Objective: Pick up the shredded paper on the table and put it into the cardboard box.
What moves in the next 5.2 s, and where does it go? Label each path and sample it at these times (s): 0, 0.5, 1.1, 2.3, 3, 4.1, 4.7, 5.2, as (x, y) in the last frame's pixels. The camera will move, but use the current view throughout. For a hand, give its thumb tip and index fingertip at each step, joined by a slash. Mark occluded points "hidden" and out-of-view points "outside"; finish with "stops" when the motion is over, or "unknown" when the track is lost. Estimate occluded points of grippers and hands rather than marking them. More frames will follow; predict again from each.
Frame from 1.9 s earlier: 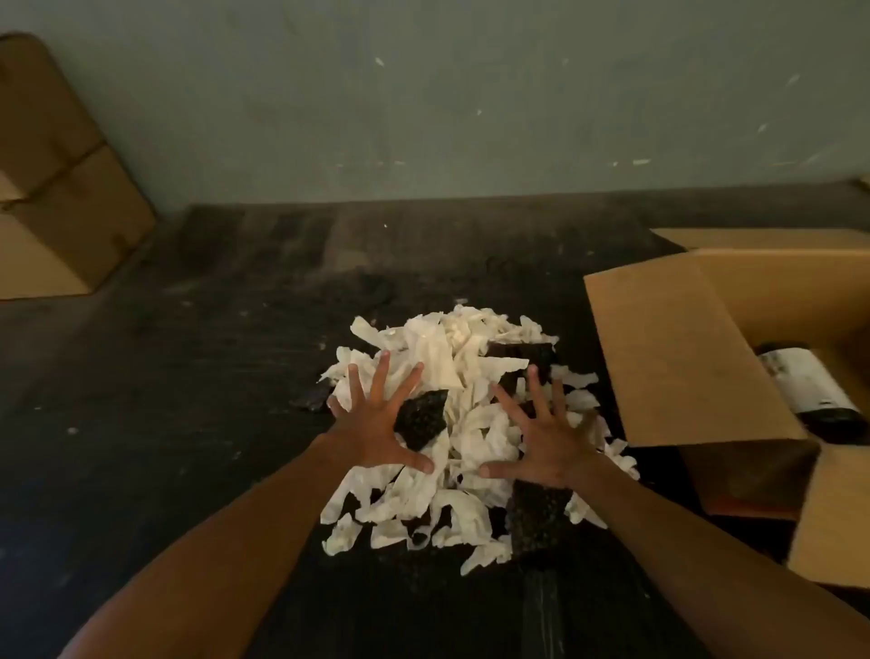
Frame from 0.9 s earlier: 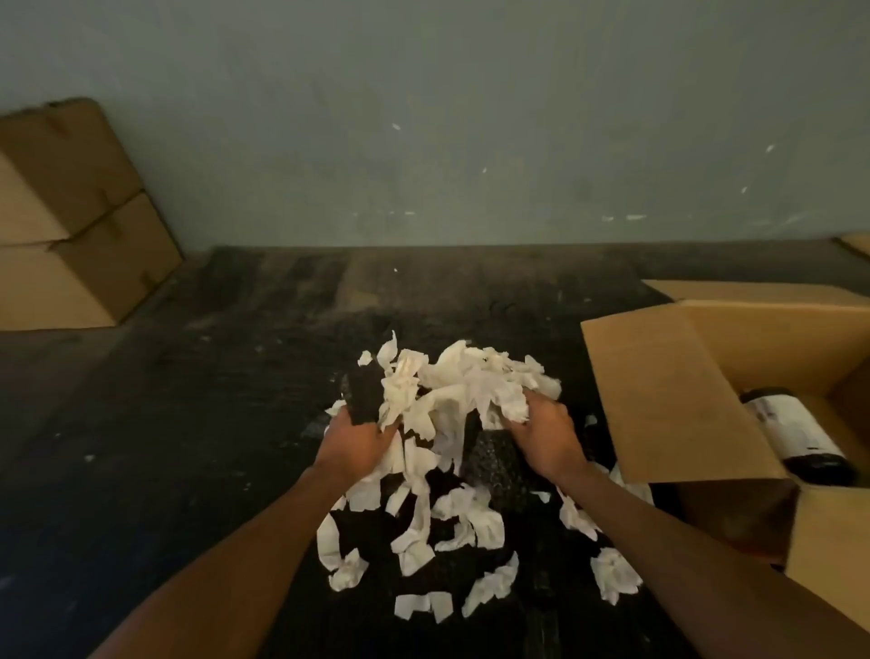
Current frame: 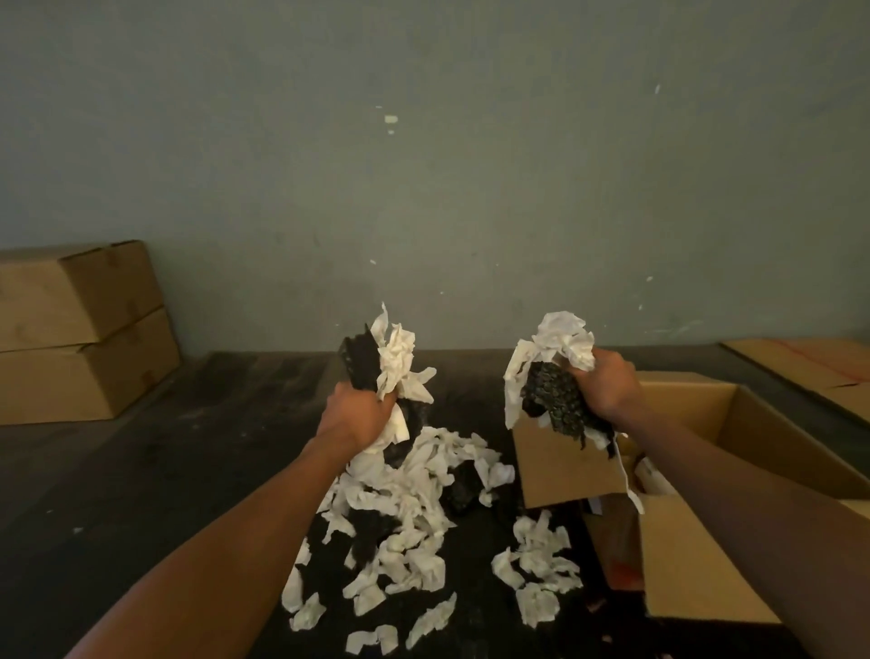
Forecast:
handful of white and black shreds: (386, 374) (590, 370) (638, 462) (643, 486) (653, 485) (633, 481) (647, 473) hidden
handful of white and black shreds: (555, 378) (707, 379) (720, 455) (707, 479) (742, 485) (732, 493) (739, 482) (706, 469)
left hand: (391, 385)/(375, 396) (599, 369)/(572, 376) (691, 454)/(633, 442) (643, 444)/(629, 441) (647, 444)/(643, 454) (657, 487)/(628, 475) (673, 481)/(658, 495) (559, 438)/(549, 415)
right hand: (561, 355)/(567, 374) (703, 363)/(698, 373) (701, 439)/(693, 414) (657, 433)/(648, 437) (682, 417)/(677, 417) (718, 469)/(699, 450) (718, 457)/(713, 461) (582, 439)/(574, 411)

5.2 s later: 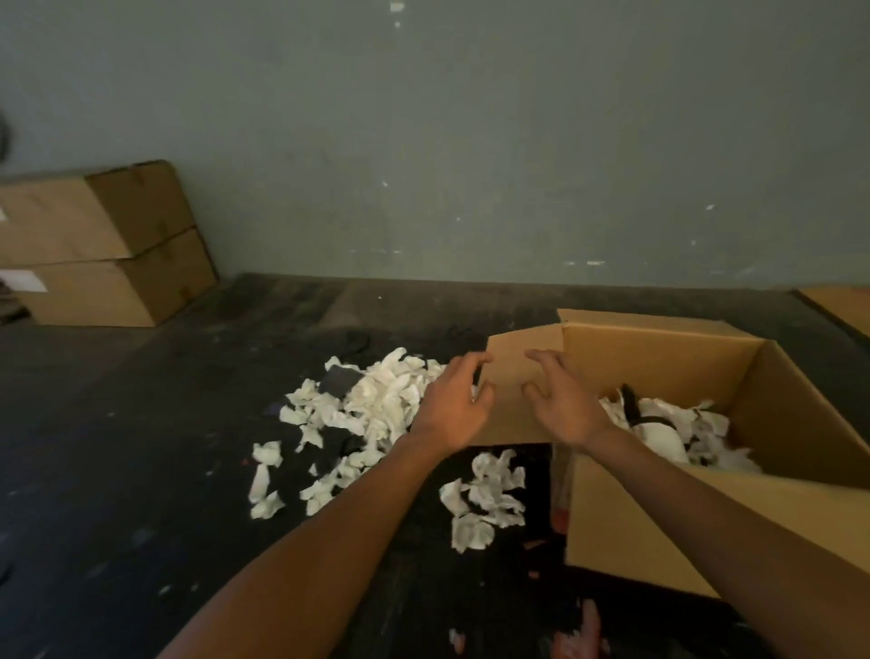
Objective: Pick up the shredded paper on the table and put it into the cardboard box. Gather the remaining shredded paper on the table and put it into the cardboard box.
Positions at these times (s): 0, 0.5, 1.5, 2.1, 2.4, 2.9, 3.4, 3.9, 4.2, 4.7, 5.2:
pile of shredded white paper: (367, 414) (367, 414) (372, 422) (364, 415) (379, 417) (377, 446) (376, 428) stops
handful of white and black shreds: hidden hidden hidden hidden hidden (353, 422) (332, 372) (310, 331) (330, 333) (530, 316) (619, 352)
handful of shredded white paper: hidden hidden hidden hidden hidden (412, 429) (408, 366) (434, 324) (491, 331) (666, 335) (682, 371)
left hand: (490, 381)/(490, 356) (324, 624)/(273, 538) (316, 427)/(297, 397) (333, 446)/(340, 379) (349, 447)/(364, 383) (346, 452)/(352, 417) (330, 383)/(318, 400) (295, 357)/(287, 367) (310, 368)/(303, 378) (524, 329)/(507, 339) (649, 362)/(620, 361)
right hand: (522, 384)/(525, 354) (425, 546)/(461, 503) (449, 413)/(472, 403) (381, 391)/(416, 355) (375, 429)/(410, 399) (396, 447)/(412, 432) (392, 368)/(399, 375) (422, 324)/(425, 336) (485, 327)/(490, 340) (673, 324)/(680, 331) (684, 381)/(694, 351)

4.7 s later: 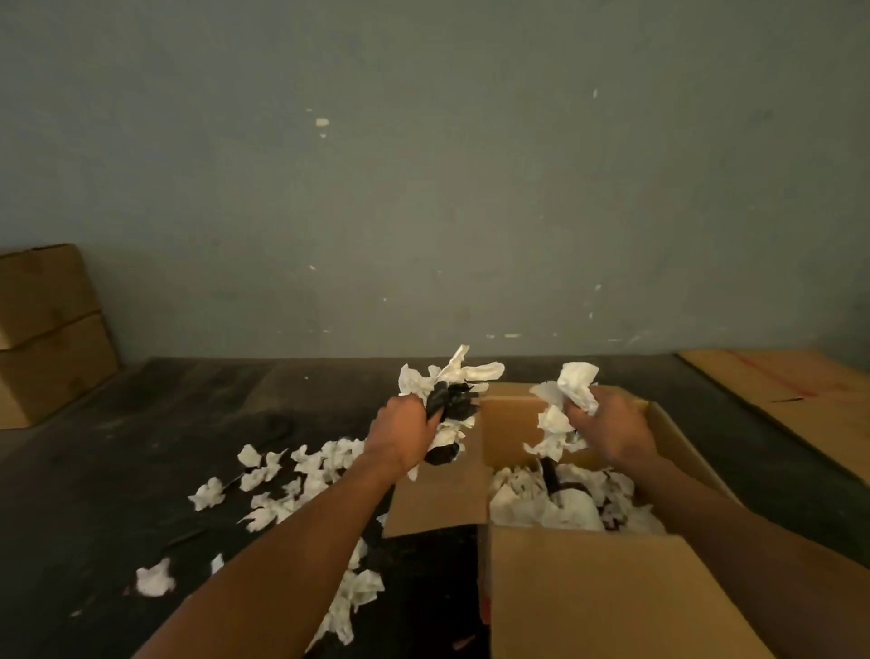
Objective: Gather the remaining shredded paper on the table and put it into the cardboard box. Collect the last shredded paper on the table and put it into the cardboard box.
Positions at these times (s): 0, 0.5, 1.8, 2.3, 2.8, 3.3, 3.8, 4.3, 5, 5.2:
pile of shredded white paper: (299, 496) (299, 496) (299, 496) (299, 496) (299, 496) (299, 496) (299, 496) (299, 496) (270, 540) (279, 544)
handful of white and black shreds: (446, 394) (533, 422) (541, 460) (535, 458) (529, 468) (528, 462) (531, 468) (531, 468) hidden hidden
handful of shredded white paper: (564, 405) (588, 435) (611, 505) (597, 498) (606, 501) (602, 490) (601, 484) (601, 484) hidden hidden
left hand: (438, 408)/(424, 419) (556, 430)/(533, 430) (578, 551)/(548, 525) (541, 491)/(527, 485) (560, 507)/(536, 477) (569, 491)/(556, 467) (398, 539)/(381, 482) outside (189, 612)/(168, 559) (186, 582)/(154, 544)
right hand: (566, 396)/(575, 400) (589, 445)/(595, 415) (647, 552)/(638, 540) (601, 497)/(596, 473) (595, 477)/(581, 455) (599, 481)/(603, 474) (445, 516)/(449, 472) outside/(378, 644) (273, 587)/(298, 548) outside/(265, 598)

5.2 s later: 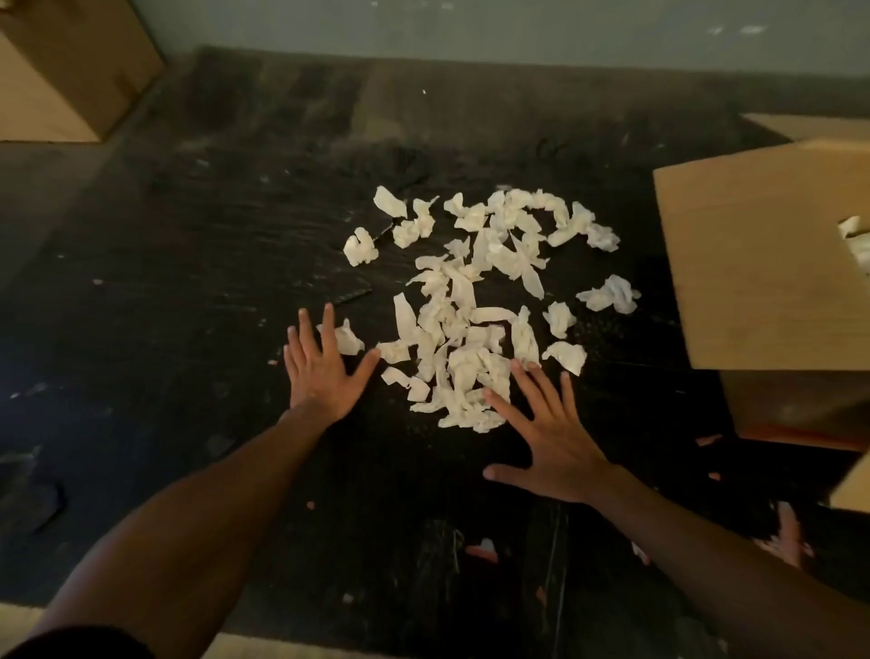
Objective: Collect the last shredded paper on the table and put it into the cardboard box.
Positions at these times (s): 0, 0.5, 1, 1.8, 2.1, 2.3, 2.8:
pile of shredded white paper: (469, 319) (461, 323) (467, 325) (461, 326) (465, 337) stops
left hand: (379, 351)/(327, 306) (371, 302)/(345, 257) (375, 242)/(358, 202) (418, 244)/(427, 238) (418, 192)/(409, 162) (443, 183)/(430, 168) (448, 249)/(432, 257)
right hand: (481, 467)/(485, 382) (587, 279)/(626, 264) (539, 232)/(538, 239) (452, 249)/(456, 247) (490, 235)/(499, 233) (496, 229)/(499, 228) (482, 228)/(495, 227)

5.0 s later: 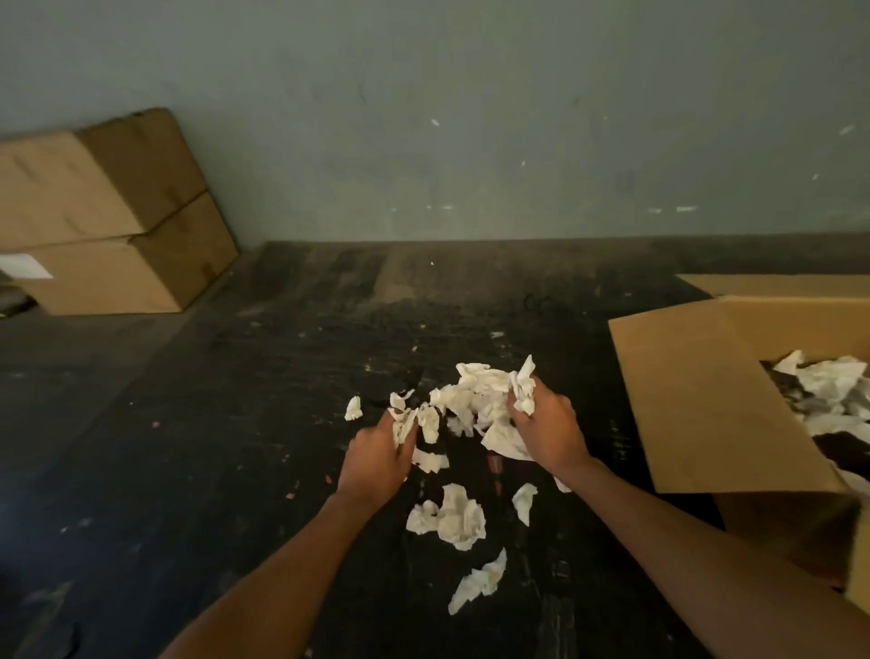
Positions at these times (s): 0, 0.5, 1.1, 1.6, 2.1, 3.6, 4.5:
handful of white and black shreds: (408, 419) (386, 445) (782, 334) outside (853, 420) (816, 421) outside
handful of shredded white paper: (506, 405) (587, 365) outside outside outside outside outside
left hand: (415, 427)/(406, 419) (388, 454)/(381, 444) (791, 330)/(747, 328) outside/(841, 327) outside/(837, 361) outside/(836, 406) outside
right hand: (507, 394)/(512, 388) (602, 368)/(600, 355) outside outside outside outside/(848, 399) outside

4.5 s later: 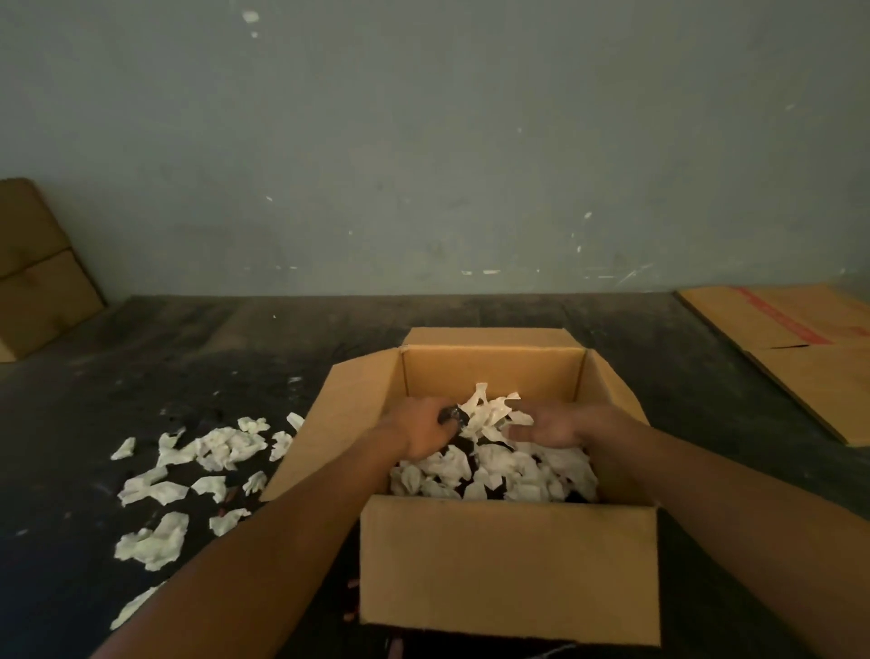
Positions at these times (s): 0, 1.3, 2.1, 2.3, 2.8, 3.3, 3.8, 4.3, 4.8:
pile of shredded white paper: (190, 476) (190, 476) (195, 461) (185, 465) (161, 496) (155, 502) (147, 517) (162, 512) (173, 529)
handful of shredded white paper: (510, 435) (394, 435) hidden hidden hidden hidden hidden hidden hidden
left hand: (458, 417)/(458, 396) outside/(81, 609) (137, 494)/(136, 427) (138, 484)/(153, 413) (152, 494)/(206, 438) (155, 466)/(177, 440) (109, 459)/(125, 431) (112, 511)/(137, 468) (132, 540)/(164, 513)
right hand: (500, 426)/(508, 397) (220, 570)/(278, 508) (251, 407)/(285, 397) (209, 430)/(238, 410) (121, 531)/(165, 459) (172, 514)/(173, 486) (260, 445)/(276, 436) (155, 523)/(206, 476) (160, 550)/(187, 513)

